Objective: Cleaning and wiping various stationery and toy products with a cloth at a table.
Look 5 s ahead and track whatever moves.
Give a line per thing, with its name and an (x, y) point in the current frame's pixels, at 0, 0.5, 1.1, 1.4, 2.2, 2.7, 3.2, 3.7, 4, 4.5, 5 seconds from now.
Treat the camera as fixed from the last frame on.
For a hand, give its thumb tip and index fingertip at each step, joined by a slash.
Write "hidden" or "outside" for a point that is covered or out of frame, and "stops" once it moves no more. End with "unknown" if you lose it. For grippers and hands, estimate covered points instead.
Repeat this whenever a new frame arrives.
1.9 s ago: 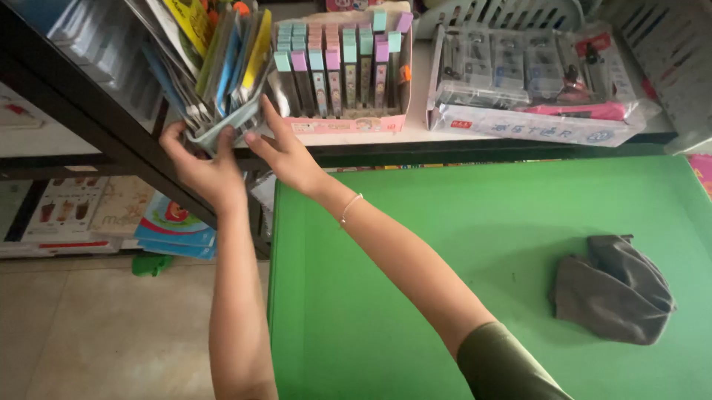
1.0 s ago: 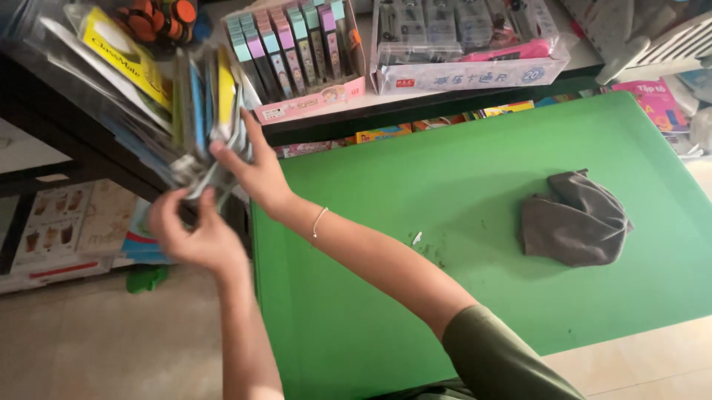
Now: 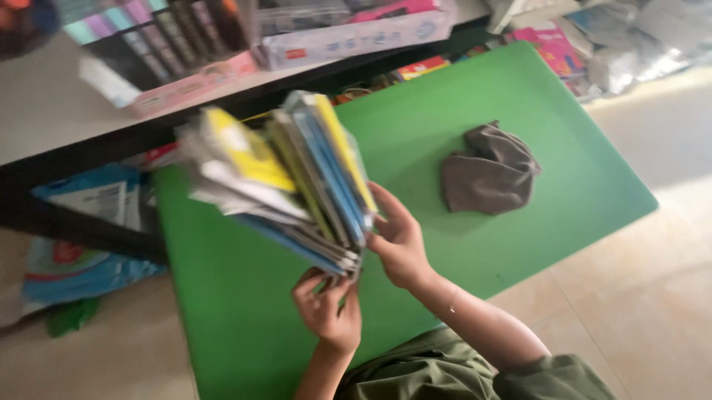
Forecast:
gray-blue basket of stationery packets: (303, 194) (425, 171) (447, 146) (480, 136) (481, 122) stops
pink display box of pastel lead tubes: (172, 50) (172, 50) (172, 50) (172, 50) (172, 50) (163, 75) (315, 149) (350, 151) stops
dark gray cloth: (489, 171) (489, 171) (535, 168) (549, 172) (557, 164) stops
left hand: (349, 273)/(343, 277) (405, 238)/(399, 233) (414, 200)/(400, 159) (435, 182)/(434, 136) (177, 107)/(90, 103) (152, 134)/(134, 128) (295, 203)/(268, 188) (332, 192)/(305, 173) (377, 206)/(362, 189) (459, 160)/(469, 150) (459, 162)/(463, 137)
right hand: (365, 236)/(372, 185) (433, 222)/(455, 189) (507, 173)/(514, 154) (523, 161)/(535, 143) (250, 90)/(250, 39) (249, 109)/(249, 97) (375, 187)/(378, 176) (400, 191)/(400, 178) (486, 174)/(484, 164) (503, 149)/(505, 136) (487, 146)/(491, 130)

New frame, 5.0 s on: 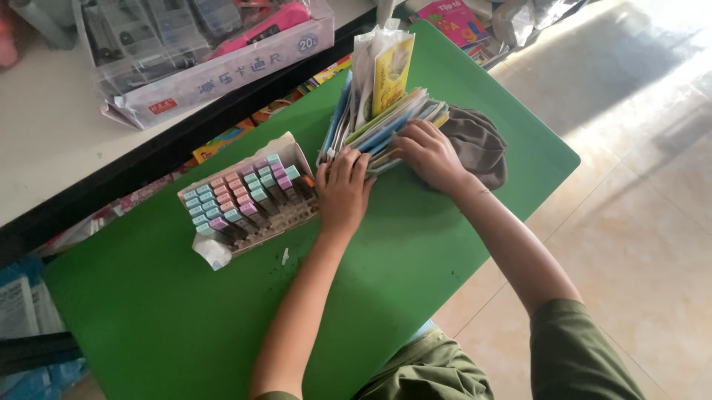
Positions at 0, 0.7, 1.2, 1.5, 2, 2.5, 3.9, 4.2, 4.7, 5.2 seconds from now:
dark gray cloth: (473, 148) (473, 148) (454, 150) (456, 187) (385, 227) (393, 224) (368, 252) (388, 225) (376, 242) (373, 269)
yellow panda ruler-set packet: (428, 120) (437, 128) (365, 249) (359, 248) (355, 259) (355, 255) (355, 250) (348, 254) (350, 253) (357, 245)
left hand: (373, 179)/(367, 155) (400, 188)/(364, 140) (352, 238)/(346, 236) (354, 264)/(327, 232) (356, 287)/(339, 260) (356, 283)/(328, 250) (347, 290)/(310, 246) (353, 287)/(307, 243) (353, 291)/(308, 245) (337, 294)/(308, 247)
right hand: (395, 157)/(393, 141) (461, 119)/(466, 107) (429, 176)/(452, 130) (447, 184)/(461, 158) (376, 240)/(364, 223) (376, 245)/(375, 230) (354, 271)/(341, 240) (367, 243)/(353, 217) (360, 259)/(346, 234) (358, 293)/(337, 267)

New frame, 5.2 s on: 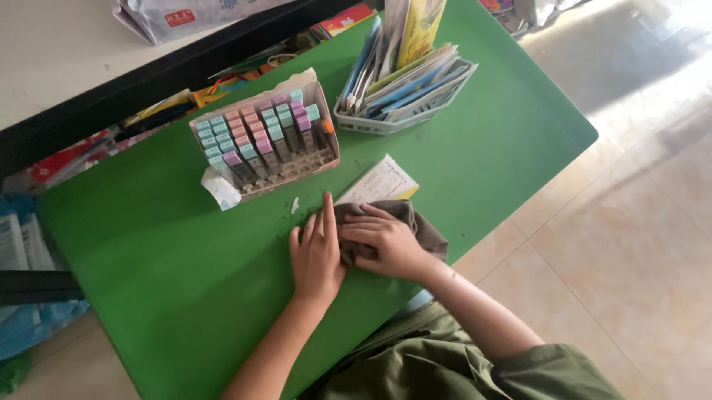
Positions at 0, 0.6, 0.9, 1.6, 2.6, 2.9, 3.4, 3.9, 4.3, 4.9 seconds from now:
dark gray cloth: (387, 228) (396, 221) (396, 205) (446, 188) (396, 191) (383, 219) (386, 228) (376, 220) (402, 187) (390, 215)
yellow panda ruler-set packet: (373, 202) (373, 193) (374, 189) (369, 203) (365, 214) (374, 206) (374, 199) (376, 198) (367, 215) (369, 207)
left hand: (346, 251)/(323, 198) (354, 252)/(326, 194) (357, 242)/(335, 200) (382, 263)/(376, 228) (370, 252)/(324, 196) (368, 254)/(324, 196) (350, 259)/(320, 193) (347, 255)/(316, 192) stops
right hand: (368, 252)/(350, 222) (388, 238)/(368, 211) (383, 209)/(379, 179) (464, 188)/(444, 192) (381, 213)/(370, 187) (371, 236)/(358, 208) (360, 251)/(347, 220) (353, 234)/(347, 198) (374, 196)/(378, 158) (374, 227)/(373, 187)

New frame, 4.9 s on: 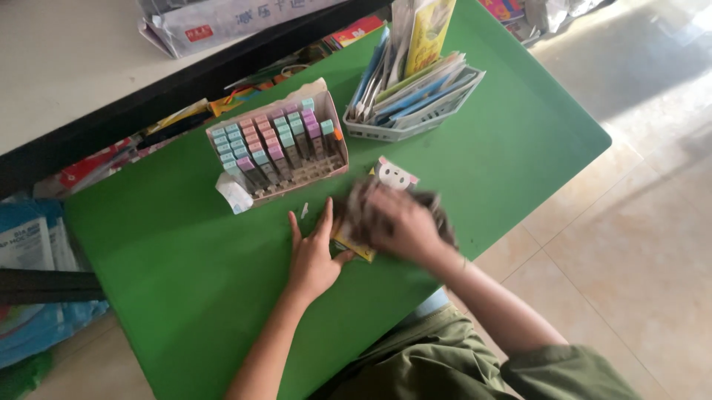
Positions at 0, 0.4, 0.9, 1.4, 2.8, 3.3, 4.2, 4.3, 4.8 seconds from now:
dark gray cloth: (395, 217) (411, 187) (446, 192) (452, 200) (472, 185) (443, 197) (417, 222) (418, 211) (437, 176)
yellow panda ruler-set packet: (374, 209) (371, 215) (387, 210) (336, 222) (307, 234) stops
clear pastel ruler-set packet: hidden hidden hidden hidden (373, 206) (392, 203) (395, 194) (396, 194) (392, 201)
left hand: (352, 253)/(327, 196) (355, 251)/(327, 195) (383, 241)/(368, 195) (337, 253)/(329, 210) (345, 229)/(327, 216) (378, 245)/(363, 204) (375, 243)/(359, 194) (376, 246)/(357, 195) (379, 242)/(350, 191)
right hand: (380, 229)/(379, 189) (386, 200)/(386, 163) (428, 198)/(434, 159) (429, 164)/(436, 136) (454, 169)/(459, 139) (413, 207)/(411, 194) (389, 224)/(386, 211) (393, 219)/(388, 204) (400, 181)/(402, 171)

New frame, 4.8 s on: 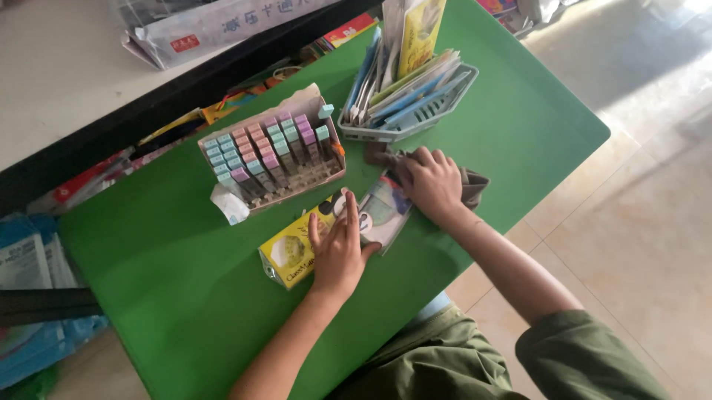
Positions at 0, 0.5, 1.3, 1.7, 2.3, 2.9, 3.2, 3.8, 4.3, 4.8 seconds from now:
dark gray cloth: (432, 178) (421, 195) (436, 187) (439, 188) (410, 221) (428, 197) (431, 225) (454, 182) (447, 189) (422, 197)
left hand: (377, 245)/(347, 196) (377, 248)/(352, 197) (384, 252)/(356, 196) (378, 248)/(349, 193) (377, 245)/(341, 185) (385, 252)/(358, 192) (397, 260)/(364, 197) (392, 250)/(365, 211) (383, 241)/(358, 217) (388, 244)/(356, 216)
right hand: (396, 184)/(397, 174) (402, 195)/(397, 185) (411, 191)/(409, 179) (411, 184)/(400, 163) (379, 238)/(361, 215) (399, 190)/(393, 174) (399, 238)/(377, 224) (412, 183)/(414, 170) (402, 189)/(406, 178) (383, 200)/(378, 186)

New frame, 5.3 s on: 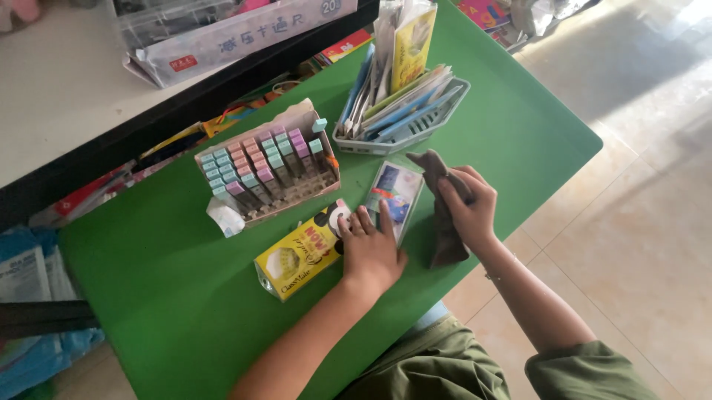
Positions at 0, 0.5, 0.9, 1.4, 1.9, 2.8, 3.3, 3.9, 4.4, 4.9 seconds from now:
dark gray cloth: (447, 209) (460, 208) (451, 210) (436, 217) (414, 235) (419, 237) (446, 220) (470, 201) (458, 209) (433, 236)
clear pastel ruler-set packet: (390, 204) (406, 206) (393, 214) (396, 212) (396, 202) (394, 201) (403, 203) stops
left hand: (398, 250)/(379, 198) (368, 202)/(378, 194) (377, 252)/(364, 222) (380, 255)/(364, 225) (382, 249)/(358, 218) (366, 254)/(353, 212) (375, 263)/(376, 223) (374, 242)/(377, 228) (373, 244)/(378, 227) (361, 237)/(355, 183)
right hand: (441, 183)/(443, 174) (460, 192)/(465, 177) (420, 205)/(405, 189) (409, 216)/(392, 197) (393, 226)/(379, 212) (383, 248)/(364, 235) (412, 215)/(401, 196) (435, 189)/(434, 178) (424, 208)/(418, 188) (401, 234)/(390, 219)

